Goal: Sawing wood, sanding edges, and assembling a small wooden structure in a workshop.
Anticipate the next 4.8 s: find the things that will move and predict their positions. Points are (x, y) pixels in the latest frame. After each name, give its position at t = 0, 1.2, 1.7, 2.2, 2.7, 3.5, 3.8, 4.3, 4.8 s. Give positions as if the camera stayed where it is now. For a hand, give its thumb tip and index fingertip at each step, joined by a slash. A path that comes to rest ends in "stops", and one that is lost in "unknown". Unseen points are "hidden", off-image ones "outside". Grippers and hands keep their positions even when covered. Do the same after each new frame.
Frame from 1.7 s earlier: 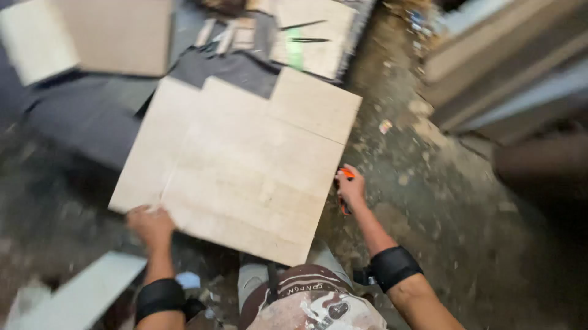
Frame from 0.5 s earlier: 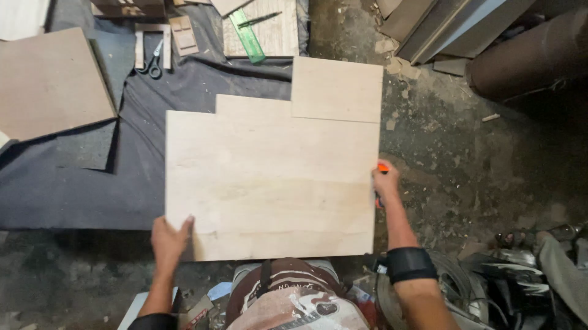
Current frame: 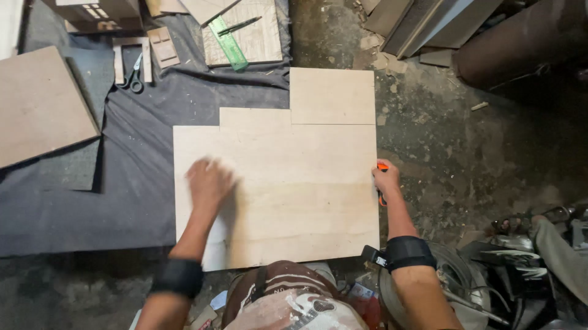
large notched plywood sheet: (280, 180) (279, 168) (276, 168) (279, 167) stops
orange-handled hand saw: (381, 174) (310, 97) (299, 111) (294, 142) (298, 141) (299, 144) (295, 142) (303, 144) (299, 136)
left hand: (231, 176)/(220, 169) (285, 110)/(277, 108) (283, 113)/(285, 103) (280, 117)/(284, 107) (289, 109)/(283, 105) (291, 106)/(281, 104) (292, 106)/(281, 103) (293, 106)/(282, 104) (288, 109)/(293, 89)
right hand: (372, 169)/(373, 162) (318, 141)/(328, 129) (301, 152)/(315, 138) (284, 181)/(296, 163) (288, 177)/(299, 161) (295, 182)/(306, 165) (285, 182)/(298, 164) (293, 182)/(306, 166) (291, 176)/(311, 156)

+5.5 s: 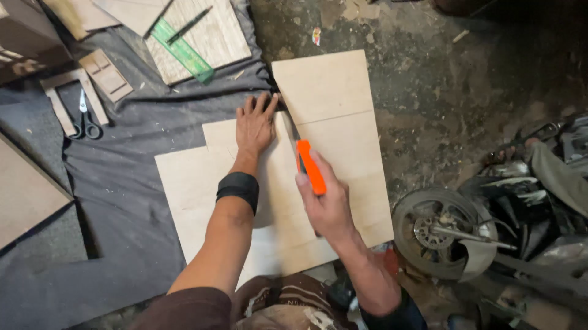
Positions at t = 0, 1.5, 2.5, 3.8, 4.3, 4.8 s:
orange-handled hand saw: (300, 147) (302, 145) (296, 138) (295, 135) (303, 148) (298, 140)
right hand: (303, 178)/(314, 154) (302, 168)/(307, 147) (295, 157)/(301, 140) (300, 160)/(304, 142) (301, 165)/(303, 145) (305, 157)/(309, 142)

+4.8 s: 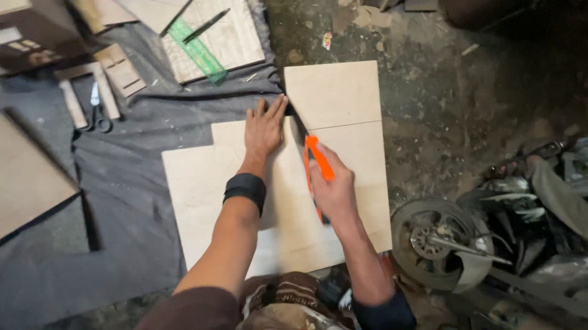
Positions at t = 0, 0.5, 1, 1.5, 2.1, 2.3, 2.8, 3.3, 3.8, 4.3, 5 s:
large notched plywood sheet: (283, 183) (284, 169) (280, 179) (283, 191) (276, 186) (283, 189) (288, 191) (346, 104) (326, 187) (319, 193) (324, 134)
orange-handled hand saw: (310, 144) (312, 131) (311, 144) (316, 152) (428, 156) (422, 173) (424, 189) (488, 148) (484, 134) (476, 162) (457, 193)
left hand: (277, 120)/(283, 96) (278, 118)/(284, 93) (278, 124)/(282, 99) (279, 128)/(283, 100) (287, 127)/(278, 109) (278, 135)/(260, 113) (290, 120)/(262, 119) (281, 80)/(256, 98) (325, 97)/(277, 94) (331, 100)/(284, 104) (236, 122)/(229, 139)
right hand: (315, 161)/(320, 146) (314, 156)/(319, 142) (311, 160)/(310, 144) (324, 155)/(325, 141) (442, 203)/(465, 178) (414, 198)/(420, 188) (416, 197)/(421, 191) (478, 160)/(487, 152) (482, 144)/(491, 136) (473, 172)/(482, 161) (460, 202)/(467, 193)

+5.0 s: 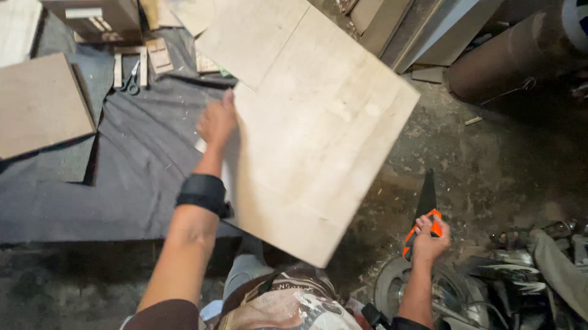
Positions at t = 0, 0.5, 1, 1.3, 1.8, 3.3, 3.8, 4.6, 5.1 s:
large notched plywood sheet: (301, 124) (307, 177) (309, 174) (307, 185) (324, 186) (318, 175) (312, 170) (311, 159) (305, 157)
orange-handled hand saw: (425, 214) (399, 217) (398, 208) (402, 202) (406, 192) (290, 125) (281, 122) (278, 114) (279, 117)
left hand: (230, 93)/(224, 112) (231, 169)/(234, 179) (236, 183)/(239, 190) (246, 189)/(248, 197) (260, 186)/(253, 199) (267, 112)/(266, 93) (276, 87)/(264, 84) (273, 81)/(262, 77) (274, 82)/(264, 78)
right hand: (428, 223)/(435, 215) (389, 212)/(391, 205) (401, 199)/(402, 197) (394, 188)/(395, 189) (395, 182)/(398, 181) (290, 156)/(304, 143) (280, 156)/(294, 141) (277, 146)/(291, 131) (279, 149)/(292, 135)

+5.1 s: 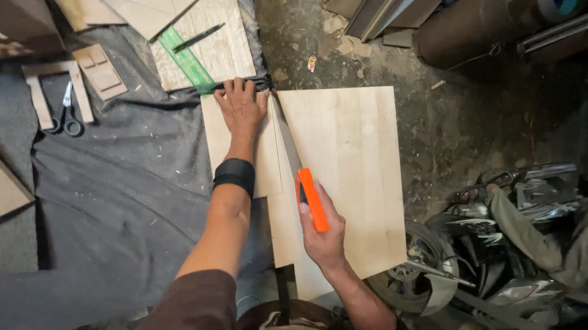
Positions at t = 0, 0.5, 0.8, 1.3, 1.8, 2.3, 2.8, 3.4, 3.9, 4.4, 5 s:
orange-handled hand saw: (297, 162) (304, 169) (303, 167) (304, 163) (301, 154) (299, 140) (295, 124) (301, 150) (295, 131) (290, 110) (311, 160)
left hand: (266, 96)/(251, 91) (269, 102)/(253, 94) (271, 97)/(255, 93) (272, 96)/(256, 92) (271, 98)/(255, 92) (264, 119)/(262, 101) (263, 115)/(261, 95) (263, 114)/(261, 93) stops
right hand: (305, 206)/(316, 183) (312, 213)/(323, 189) (309, 211)/(320, 188) (310, 201)/(321, 180) (310, 189)/(316, 166) (306, 174)/(316, 147) (302, 147)/(310, 129) (308, 183)/(313, 160) (303, 158)/(309, 141) (296, 129)/(304, 113) (318, 197)/(325, 176)

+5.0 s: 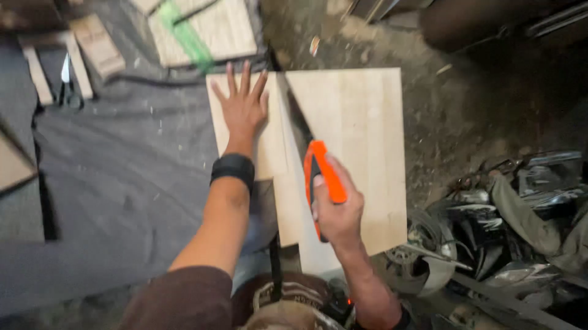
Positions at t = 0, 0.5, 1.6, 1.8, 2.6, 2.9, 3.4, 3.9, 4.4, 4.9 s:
large notched plywood sheet: (317, 165) (318, 171) (319, 159) (317, 170) (317, 159) (320, 172) (319, 169) (317, 172) (318, 178) (318, 168)
orange-handled hand saw: (311, 145) (300, 132) (297, 109) (292, 134) (297, 143) (294, 131) (301, 159) (295, 130) (292, 134) (300, 158)
left hand: (265, 98)/(263, 77) (264, 105)/(262, 84) (266, 109)/(263, 88) (267, 114)/(265, 93) (266, 110)/(263, 91) (266, 118)/(263, 95) (268, 120)/(265, 98) (268, 116)/(265, 93) (267, 120)/(264, 97) (269, 125)/(266, 103)
right hand: (318, 182)/(325, 161) (308, 164)/(313, 144) (299, 145)/(305, 130) (295, 170)/(305, 152) (303, 195)/(310, 174) (299, 169)/(307, 150) (308, 194)/(313, 174) (301, 160)/(307, 144) (296, 164)/(303, 144) (303, 201)/(312, 180)

